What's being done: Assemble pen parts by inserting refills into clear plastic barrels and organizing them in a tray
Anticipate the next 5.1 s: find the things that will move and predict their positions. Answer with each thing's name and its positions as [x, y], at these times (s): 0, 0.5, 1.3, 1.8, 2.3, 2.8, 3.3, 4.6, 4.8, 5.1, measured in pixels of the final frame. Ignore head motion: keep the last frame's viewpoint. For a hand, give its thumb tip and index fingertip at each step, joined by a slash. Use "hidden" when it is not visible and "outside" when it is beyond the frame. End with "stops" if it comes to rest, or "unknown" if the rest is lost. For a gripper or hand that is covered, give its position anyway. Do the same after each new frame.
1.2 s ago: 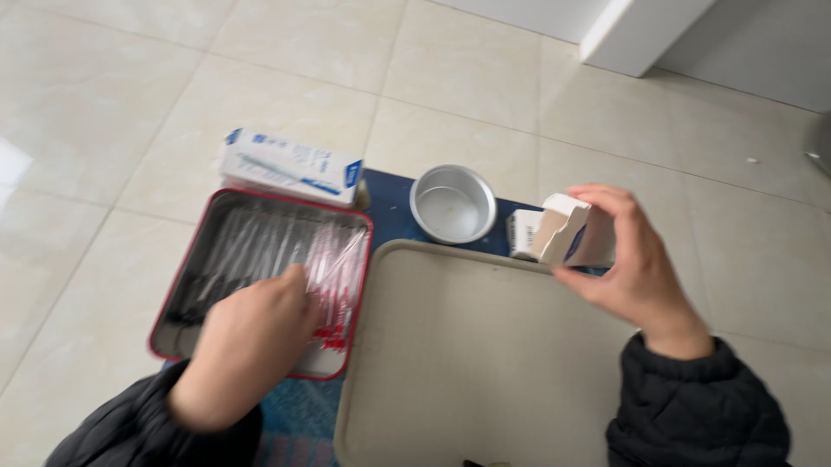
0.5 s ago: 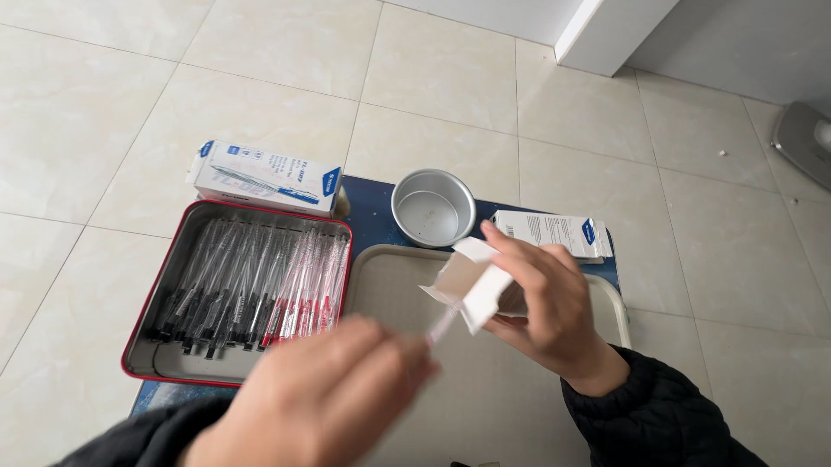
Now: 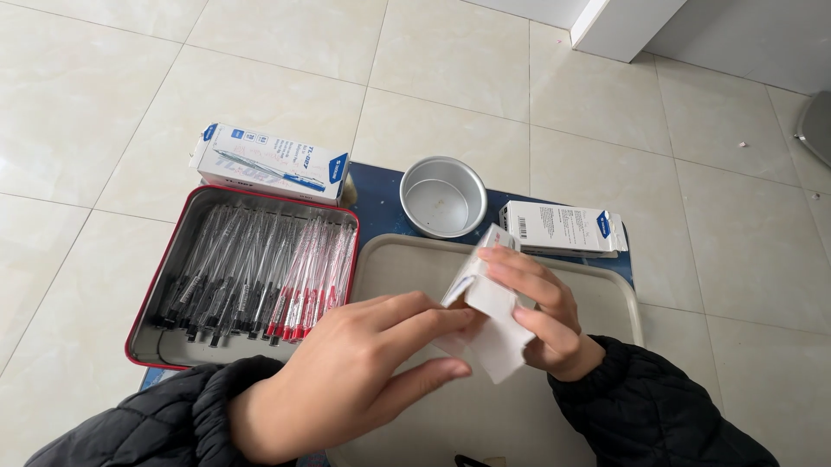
clear pen with red cap: [448, 318] [443, 313] [455, 325] [457, 326] [453, 337] [453, 332] [451, 330] [452, 323] stops
clear pen with red cap: hidden hidden [331, 264] [335, 269] [458, 386] [476, 330] [474, 327] stops
left hand: [464, 367]/[466, 326] [299, 301]/[294, 320] [291, 295]/[301, 290] [290, 300]/[303, 285] [473, 404]/[480, 399] [314, 284]/[309, 299] [325, 302]/[313, 308] [326, 292]/[313, 273] [318, 297]/[292, 287] [307, 286]/[289, 289]
right hand: [487, 319]/[522, 318] [456, 324]/[491, 259] [495, 321]/[525, 290] [493, 324]/[525, 291] [505, 328]/[521, 301] [495, 320]/[522, 298] [488, 328]/[520, 297] [471, 323]/[515, 291] stops

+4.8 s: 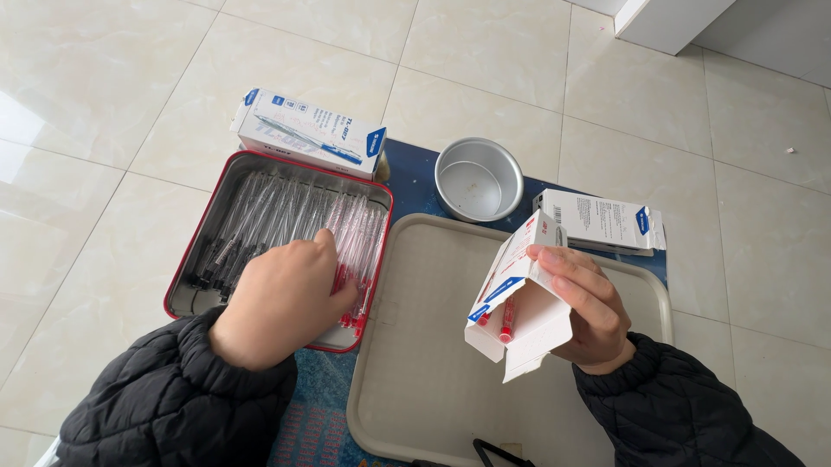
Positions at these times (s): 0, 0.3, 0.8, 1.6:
open white pen carton with red print: [519, 294] [520, 294] [521, 296] [533, 283]
clear pen with red cap: [347, 253] [351, 246] [351, 235] [484, 310]
left hand: [346, 281]/[320, 269] [335, 270]/[317, 271] [343, 251]/[323, 262] [476, 380]/[482, 326]
right hand: [504, 322]/[556, 293] [502, 326]/[555, 295] [514, 324]/[557, 295] [523, 317]/[558, 306]

